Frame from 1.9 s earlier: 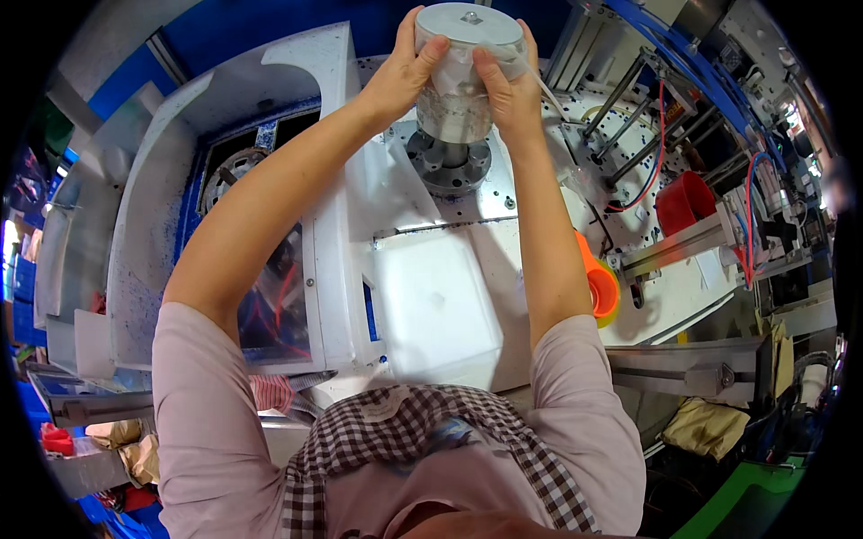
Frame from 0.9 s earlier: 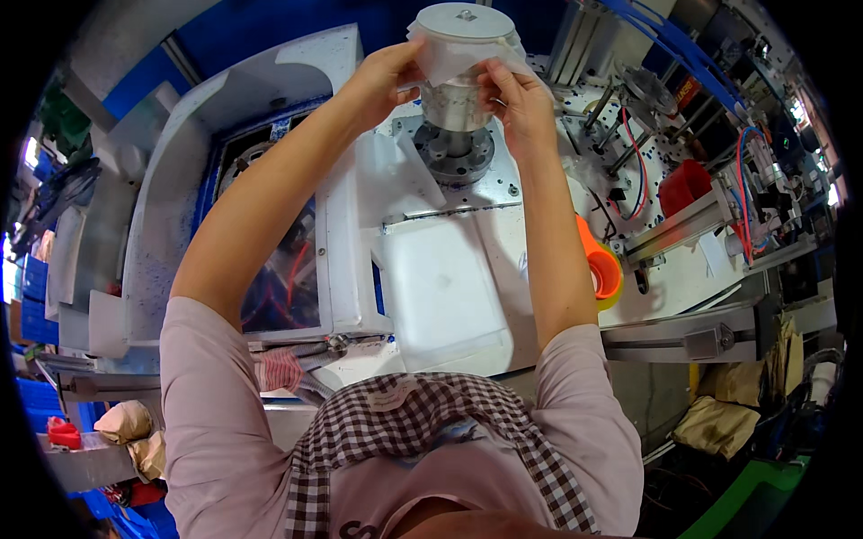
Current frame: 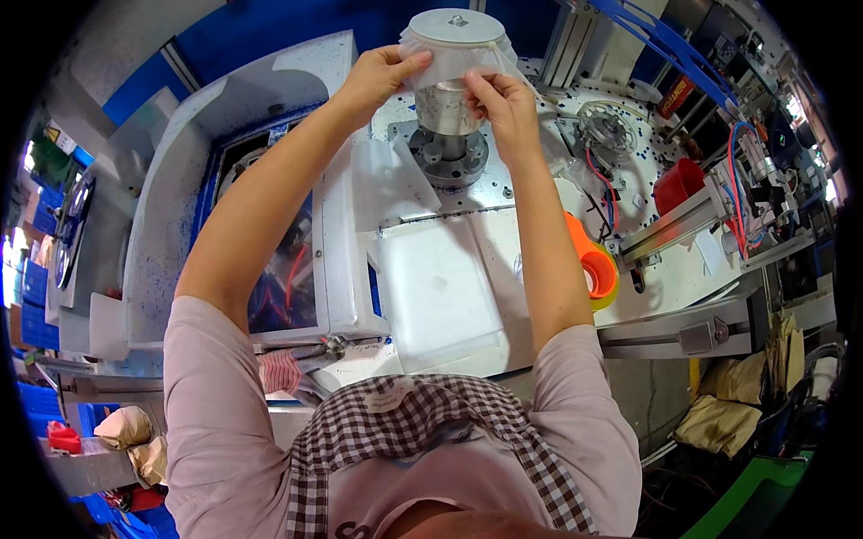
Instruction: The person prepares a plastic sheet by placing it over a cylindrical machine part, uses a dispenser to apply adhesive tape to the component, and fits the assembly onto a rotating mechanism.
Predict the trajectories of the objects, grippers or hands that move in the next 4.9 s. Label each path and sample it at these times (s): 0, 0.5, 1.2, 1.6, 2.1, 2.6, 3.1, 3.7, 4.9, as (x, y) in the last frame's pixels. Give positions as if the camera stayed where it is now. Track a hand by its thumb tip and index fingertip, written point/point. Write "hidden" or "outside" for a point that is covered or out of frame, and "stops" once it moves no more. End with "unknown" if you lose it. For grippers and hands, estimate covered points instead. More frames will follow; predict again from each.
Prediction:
orange and blue tape dispenser: (592, 264) (592, 264) (592, 264) (592, 264) (583, 249) (582, 233) (541, 381) (561, 393) (500, 325)
left hand: (430, 59)/(427, 66) (404, 18)/(419, 35) (416, 20)/(421, 27) (413, 48)/(410, 50) (426, 375)/(444, 323) (425, 389)/(445, 350) (519, 337)/(508, 340) (519, 272)/(501, 287) unknown
right hand: (470, 81)/(462, 81) (517, 40)/(504, 54) (540, 101)/(525, 92) (557, 193)/(544, 180) (568, 267)/(584, 245) (629, 258)/(629, 221) (602, 417)/(598, 337) (569, 451)/(594, 369) (496, 329)/(514, 289)

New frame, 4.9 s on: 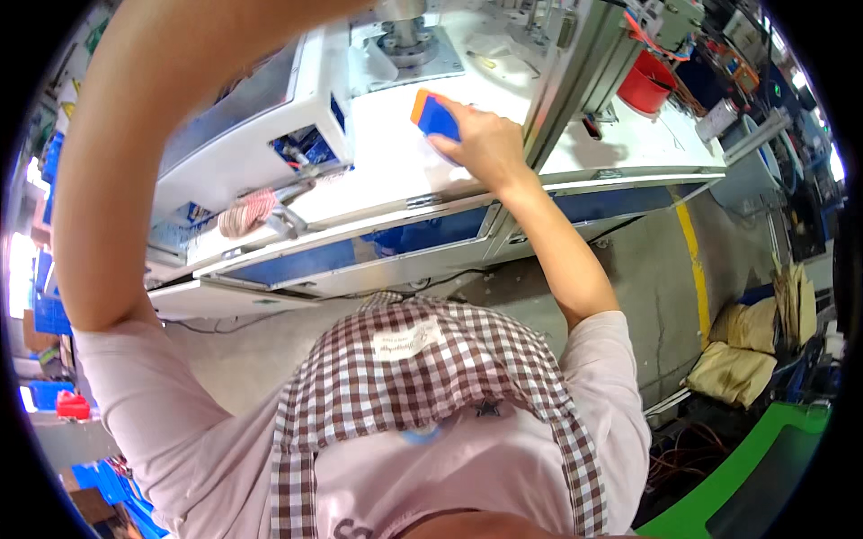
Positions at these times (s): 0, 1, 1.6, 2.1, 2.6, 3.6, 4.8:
orange and blue tape dispenser: (437, 121) (522, 90) stops
strip of clear tape: hidden (353, 52) (363, 35) (377, 31) (377, 30) outside outside
right hand: (439, 136)/(450, 101) (408, 80)/(410, 74) (417, 49)/(424, 50) (418, 41)/(424, 42) (419, 40)/(424, 42) outside outside

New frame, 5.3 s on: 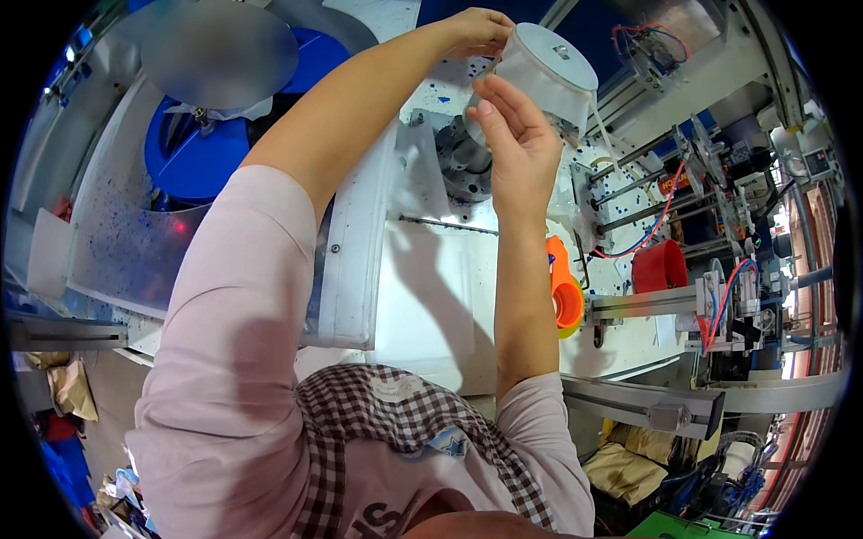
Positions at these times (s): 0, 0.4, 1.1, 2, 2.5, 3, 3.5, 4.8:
strip of clear tape: (491, 66) (492, 65) (445, 49) (486, 50) (496, 58) (499, 63) (494, 57) (507, 76)
left hand: (513, 32)/(515, 34) (524, 34)/(529, 32) (462, 13)/(465, 16) (497, 7)/(497, 11) (506, 17)/(508, 21) (537, 42)/(546, 45) (503, 23)/(522, 45) (471, 63)/(477, 57)
right hand: (481, 105)/(484, 81) (477, 106)/(481, 80) (443, 88)/(447, 78) (503, 81)/(497, 69) (509, 89)/(503, 79) (515, 93)/(508, 82) (514, 90)/(507, 80) (523, 108)/(534, 77)

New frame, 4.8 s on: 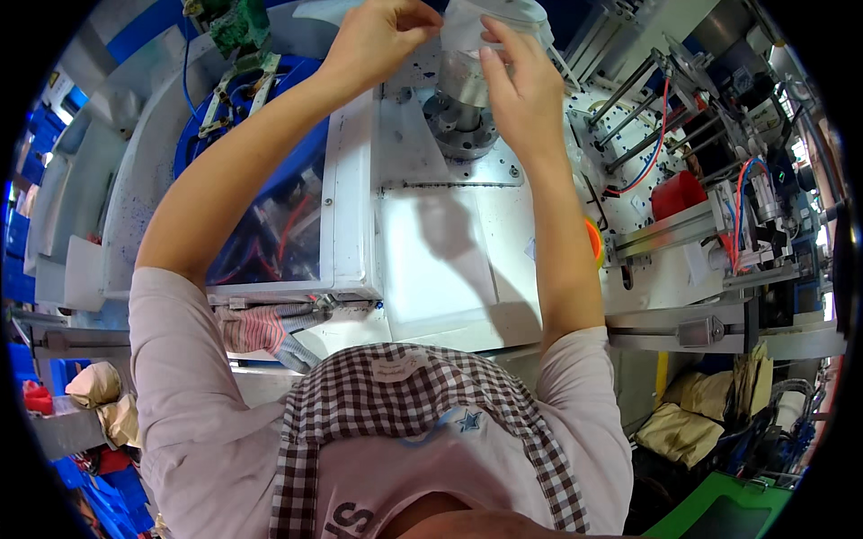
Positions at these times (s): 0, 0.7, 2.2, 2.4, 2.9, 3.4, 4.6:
orange and blue tape dispenser: (593, 243) (593, 243) (593, 243) (593, 243) (593, 243) (593, 243) (566, 223)
strip of clear tape: (461, 32) (454, 36) (476, 35) (475, 38) (476, 49) (492, 43) hidden
left hand: (428, 30)/(433, 24) (431, 35)/(435, 29) (457, 36)/(461, 28) (465, 37)/(467, 29) (473, 41)/(475, 29) (483, 64)/(491, 49) (510, 58)/(468, 12)
right hand: (478, 54)/(485, 27) (461, 53)/(473, 36) (492, 59)/(488, 35) (486, 62)/(481, 37) (471, 78)/(473, 58) (505, 55)/(498, 42) (543, 232)/(578, 204)

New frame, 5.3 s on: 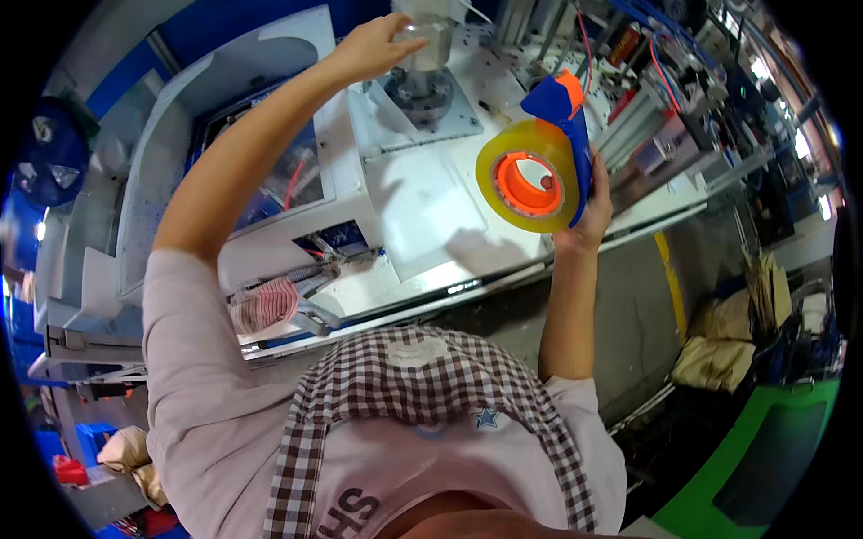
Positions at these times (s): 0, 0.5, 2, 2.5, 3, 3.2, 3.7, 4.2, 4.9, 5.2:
orange and blue tape dispenser: (539, 159) (527, 187) (515, 149) (566, 165) stops
strip of clear tape: hidden hidden hidden hidden (515, 52) (533, 73) (488, 30) (468, 6) stops
left hand: (425, 41)/(408, 23) (514, 99)/(492, 125) (638, 8)/(610, 2) (589, 13)/(557, 17) (495, 9)/(495, 6) (477, 70)/(487, 38) (516, 79)/(500, 29) (507, 65)/(490, 20) stops
right hand: (597, 159)/(576, 134) (566, 203)/(577, 162) (500, 168)/(515, 134) (574, 140)/(547, 76) (550, 75)/(547, 66) (552, 54)/(553, 48) outside outside outside outside

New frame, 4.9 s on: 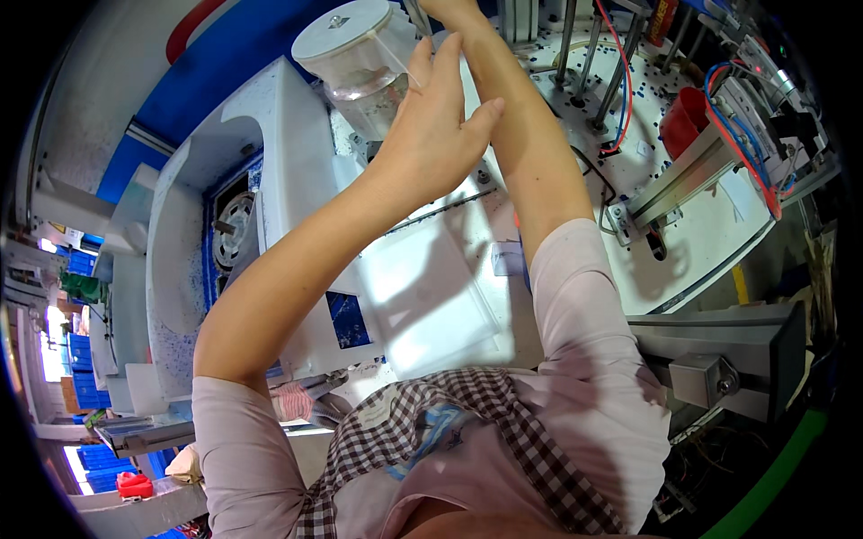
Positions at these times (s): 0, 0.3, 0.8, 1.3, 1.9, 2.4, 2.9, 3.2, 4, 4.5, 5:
strip of clear tape: (423, 24) (421, 28) (408, 41) (404, 51) (398, 43) (398, 47) (399, 53) (399, 53) hidden hidden hidden
left hand: (495, 108)/(453, 43) (491, 107)/(454, 44) (482, 111)/(447, 46) (481, 150)/(464, 85) (291, 7)/(331, 3) outside/(372, 3) (319, 12)/(362, 26) (346, 36)/(365, 42) (356, 42)/(362, 46) (313, 80)/(319, 72) (298, 136)/(306, 118)
right hand: outside outside outside outside outside outside outside (358, 6)/(350, 13) outside/(354, 3) (437, 6)/(413, 6) (462, 31)/(443, 20)

